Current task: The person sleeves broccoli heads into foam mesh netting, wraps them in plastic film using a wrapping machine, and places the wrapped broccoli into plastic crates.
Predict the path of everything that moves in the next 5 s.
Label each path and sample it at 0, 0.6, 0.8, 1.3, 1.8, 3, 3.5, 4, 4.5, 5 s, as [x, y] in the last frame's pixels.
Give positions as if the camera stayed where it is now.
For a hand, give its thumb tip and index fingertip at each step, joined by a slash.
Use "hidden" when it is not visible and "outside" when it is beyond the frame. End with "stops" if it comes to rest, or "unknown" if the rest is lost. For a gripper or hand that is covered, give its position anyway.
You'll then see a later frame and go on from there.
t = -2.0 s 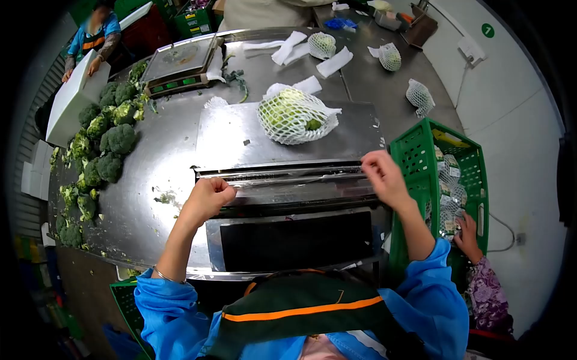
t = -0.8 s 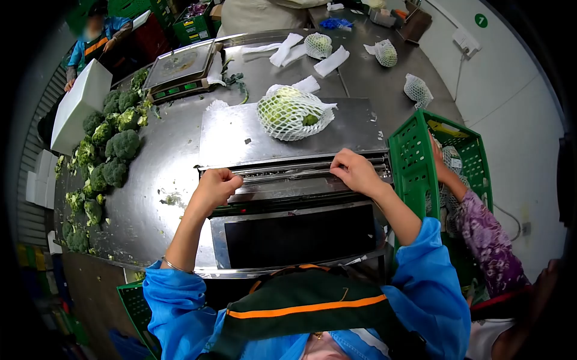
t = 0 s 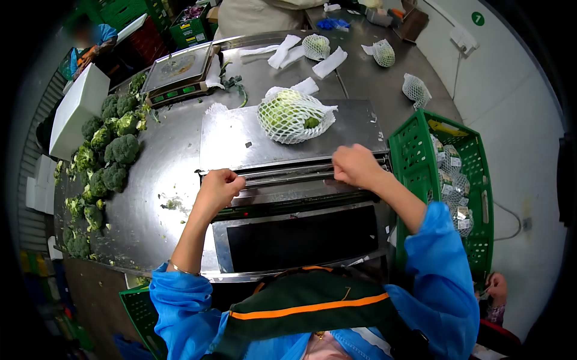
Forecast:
broccoli head in white foam net: [292, 116] [292, 116] [292, 116] [292, 116] [292, 116] [292, 116] [292, 116] [292, 116] [291, 118] [312, 243]
clear plastic wrapping film: [288, 175] [299, 176] [297, 175] [302, 174] [350, 170] [327, 179] [302, 173] [294, 161] [297, 129] [311, 239]
left hand: [240, 181]/[237, 189] [242, 189]/[238, 198] [242, 187]/[238, 196] [241, 183]/[236, 189] [331, 179]/[330, 171] [281, 172]/[289, 158] [237, 189]/[252, 179] [180, 145]/[187, 142] [266, 142]/[263, 93] [266, 264]/[272, 255]
right hand: [341, 169]/[344, 167] [370, 166]/[363, 162] [361, 166]/[356, 165] [368, 157]/[368, 154] [376, 169]/[376, 168] [375, 182]/[373, 179] [357, 162]/[355, 152] [405, 144]/[399, 139] [314, 121]/[309, 98] [340, 222]/[336, 212]

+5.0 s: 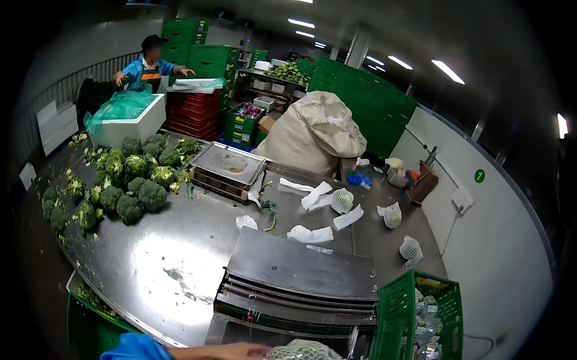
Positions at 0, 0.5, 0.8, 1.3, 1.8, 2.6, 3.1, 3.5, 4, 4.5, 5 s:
broccoli head in white foam net: [305, 352] [305, 353] outside outside [435, 347] hidden hidden hidden hidden hidden hidden
broccoli head in white foam net: [411, 250] [411, 250] [411, 250] [411, 250] [411, 250] [411, 246] [407, 248] [391, 256] [392, 256] [391, 257] [331, 252]
clear plastic wrapping film: [302, 350] [299, 346] [298, 310] hidden hidden hidden hidden hidden hidden hidden hidden
left hand: [269, 356]/[270, 353] [258, 330]/[261, 333] [236, 356]/[235, 359] outside [345, 352]/[350, 336] [329, 239]/[320, 231] [325, 239]/[320, 230] [324, 239]/[321, 231] [324, 239]/[321, 233] [323, 239]/[320, 234] [320, 234]/[312, 223]
right hand: [329, 343]/[327, 335] outside outside outside [445, 356]/[436, 349] [417, 250]/[419, 241] [407, 251]/[409, 240] [392, 257]/[398, 242] [389, 259]/[399, 241] [391, 254]/[401, 239] [359, 262]/[351, 253]

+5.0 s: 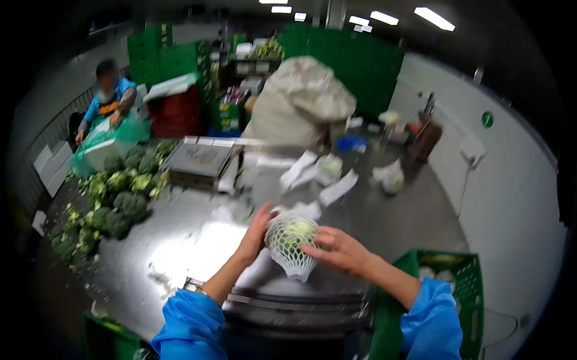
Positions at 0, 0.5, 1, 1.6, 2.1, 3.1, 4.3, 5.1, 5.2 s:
broccoli head in white foam net: [293, 242] [269, 260] [271, 268] [271, 268] [273, 265] outside [407, 352] hidden hidden
clear plastic wrapping film: hidden hidden [264, 313] [250, 278] [275, 269] outside hidden hidden hidden
left hand: [270, 223]/[267, 209] [248, 264]/[243, 240] [214, 303]/[202, 302] [158, 233]/[166, 238] [252, 288]/[264, 252] [187, 347]/[191, 357] [306, 287]/[309, 273] [324, 233]/[315, 230] [321, 234]/[315, 230]
right hand: [327, 255]/[307, 246] [274, 270]/[293, 248] [330, 316]/[344, 318] [399, 251]/[397, 253] [287, 288]/[290, 245] outside [413, 353]/[397, 356] [388, 189]/[391, 180] [388, 188]/[391, 181]

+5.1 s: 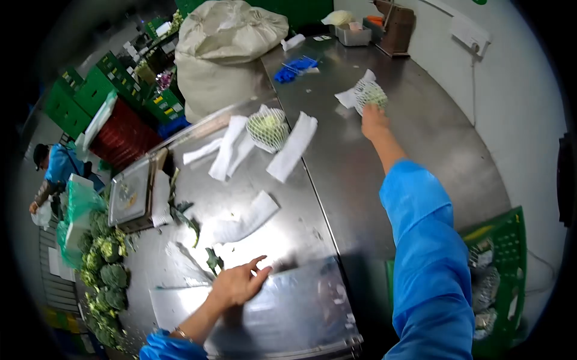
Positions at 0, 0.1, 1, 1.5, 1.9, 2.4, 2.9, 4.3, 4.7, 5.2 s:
broccoli head in white foam net: [370, 96] [373, 96] [219, 352] outside outside [207, 358] outside hidden outside outside
clear plastic wrapping film: hidden hidden hidden outside outside [224, 339] outside hidden hidden hidden
left hand: [269, 271]/[262, 258] [267, 271]/[261, 258] [180, 337]/[179, 306] outside outside [196, 335]/[184, 312] outside unknown
right hand: [367, 121]/[367, 105] [367, 118]/[368, 105] outside outside outside [263, 338]/[239, 318] outside unknown

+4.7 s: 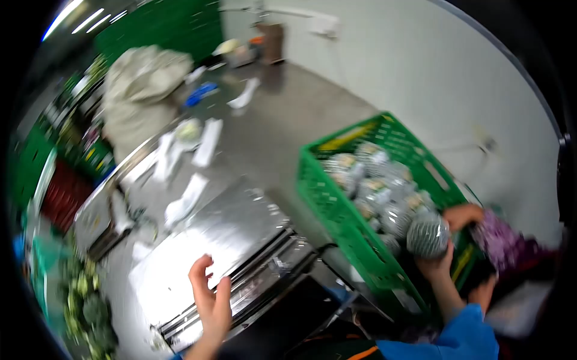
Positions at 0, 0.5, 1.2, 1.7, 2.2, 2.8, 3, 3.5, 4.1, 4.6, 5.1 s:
broccoli head in white foam net: [428, 236] [434, 233] [436, 250] hidden hidden hidden hidden hidden [436, 235] stops
broccoli head in white foam net: [188, 134] [188, 134] [188, 134] [188, 134] [186, 134] [179, 180] [162, 219] [202, 255] [192, 262] stops
clear plastic wrapping film: hidden hidden hidden hidden hidden hidden hidden hidden hidden [218, 314] [151, 271]
left hand: [227, 281]/[209, 258] [238, 188]/[232, 168] [265, 212]/[266, 195] [163, 230]/[160, 233] [161, 231]/[157, 233] [150, 225]/[144, 223] [118, 232]/[128, 225] [175, 285]/[162, 269] [179, 302]/[163, 284] [183, 332]/[182, 336] [104, 288]/[105, 277]
right hand: [450, 236]/[432, 227] [454, 234]/[444, 233] [448, 234]/[449, 240] [384, 200]/[386, 200] [191, 148]/[184, 126] [161, 164]/[160, 160] [133, 220]/[127, 216] unknown

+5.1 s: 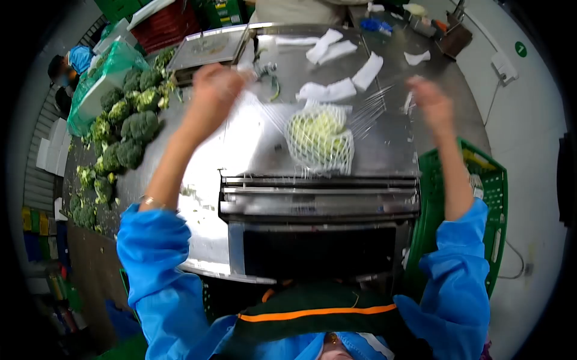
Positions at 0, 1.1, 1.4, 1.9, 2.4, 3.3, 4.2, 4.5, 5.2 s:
broccoli head in white foam net: [320, 139] [322, 254] [304, 296] [361, 283] [444, 283] hidden hidden hidden hidden
clear plastic wrapping film: [325, 117] [323, 258] [304, 296] hidden hidden hidden hidden hidden hidden
white foam net sleeve: [326, 91] [326, 91] [326, 91] [326, 91] [326, 91] [326, 91] [326, 91] [338, 84] [110, 194]
crumpled clear plastic scrap: [186, 292] [186, 292] [186, 292] [186, 292] [186, 292] [186, 292] [184, 296] [167, 231] [76, 240]
left hand: [233, 93]/[248, 84] [265, 247]/[272, 250] [261, 280]/[263, 285] [390, 261]/[379, 228] [359, 229]/[358, 206] unknown
right hand: [418, 103]/[413, 94] [386, 262]/[374, 267] [349, 284]/[344, 284] [419, 314]/[393, 275] [461, 286]/[450, 279] unknown

